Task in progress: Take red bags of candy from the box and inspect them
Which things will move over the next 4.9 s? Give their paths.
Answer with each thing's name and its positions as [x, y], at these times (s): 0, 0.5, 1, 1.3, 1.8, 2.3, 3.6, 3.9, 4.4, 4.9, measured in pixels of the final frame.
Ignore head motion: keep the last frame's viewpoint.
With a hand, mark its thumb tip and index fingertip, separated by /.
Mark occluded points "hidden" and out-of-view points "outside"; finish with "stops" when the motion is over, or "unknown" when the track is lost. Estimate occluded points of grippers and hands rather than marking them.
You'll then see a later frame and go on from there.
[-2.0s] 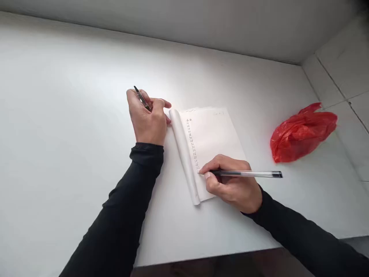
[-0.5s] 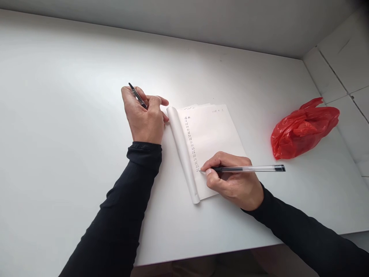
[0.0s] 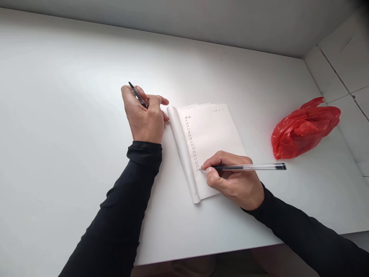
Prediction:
clear pen with black grip: [243, 167] [244, 167] [246, 166] [287, 175] hidden hidden outside hidden hidden hidden
black pen cap: [137, 95] [137, 95] [132, 96] [123, 90] [152, 224] [225, 214] hidden hidden hidden hidden
red plastic bag of candy: [303, 130] [303, 130] [303, 130] [303, 130] [303, 130] [303, 130] [303, 130] [289, 132] [306, 226] [308, 232]
left hand: [156, 94]/[143, 98] [157, 95]/[143, 99] [129, 76]/[139, 100] [135, 80]/[138, 89] [172, 225]/[167, 195] [228, 221]/[225, 208] [246, 220]/[256, 200] [264, 238]/[273, 217] [276, 219]/[280, 213] [277, 221]/[281, 221]
right hand: [211, 174]/[206, 173] [210, 171]/[206, 171] [214, 166]/[206, 169] [231, 161]/[230, 152] [287, 141]/[261, 142] [282, 182]/[266, 185] [320, 150]/[318, 162] [304, 122]/[304, 113] [368, 203]/[340, 192] [365, 204]/[332, 196]

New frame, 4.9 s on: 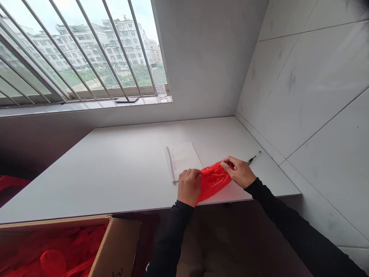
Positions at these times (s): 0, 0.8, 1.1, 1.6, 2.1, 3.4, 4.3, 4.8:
red plastic bag of candy: [213, 180] [207, 172] [201, 182] [207, 187] [205, 192] [205, 183] stops
left hand: [196, 174]/[200, 176] [183, 166]/[186, 159] [193, 171]/[184, 171] [185, 185]/[185, 184] [184, 184]/[185, 181] [186, 178]/[189, 173] [186, 169]/[189, 167] [186, 171]/[189, 168]
right hand: [223, 162]/[223, 166] [236, 159]/[241, 150] [211, 178]/[209, 181] [220, 180]/[215, 168] [219, 198]/[210, 196] [214, 173]/[211, 177] [214, 167]/[213, 175] [212, 171]/[208, 170]

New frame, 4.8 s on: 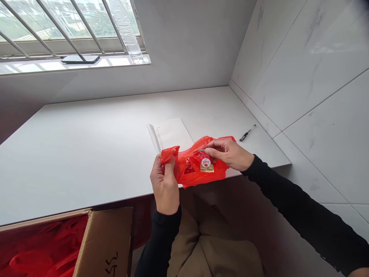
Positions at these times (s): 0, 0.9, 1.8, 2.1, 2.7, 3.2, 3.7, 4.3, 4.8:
red plastic bag of candy: [197, 165] [202, 162] [221, 161] [225, 161] [241, 152] [237, 200] [215, 206] [197, 183] [216, 196]
left hand: [174, 155]/[177, 151] [174, 155]/[177, 151] [189, 167]/[192, 151] [194, 167]/[197, 151] [188, 120]/[204, 136] [266, 161]/[259, 180] [227, 151]/[225, 161] [212, 138]/[214, 144] [182, 169]/[215, 144]
right hand: [206, 152]/[200, 151] [215, 154]/[209, 155] [250, 142]/[257, 120] [264, 142]/[262, 126] [301, 120]/[296, 122] [244, 160]/[221, 127] [240, 161]/[241, 176] [222, 144]/[227, 156] [204, 152]/[189, 154]

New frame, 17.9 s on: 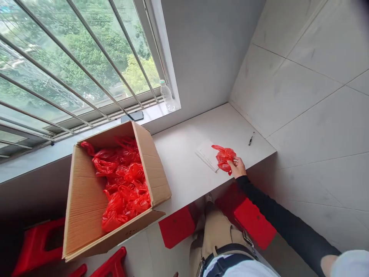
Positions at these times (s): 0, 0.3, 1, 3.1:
cardboard box of red bags: [114, 189] [114, 189] [114, 189] [132, 188]
red plastic bag of candy: [225, 158] [231, 146] [226, 135] [214, 144]
right hand: [228, 165]/[232, 164] [226, 157]/[227, 152] [228, 142]/[225, 138] unknown

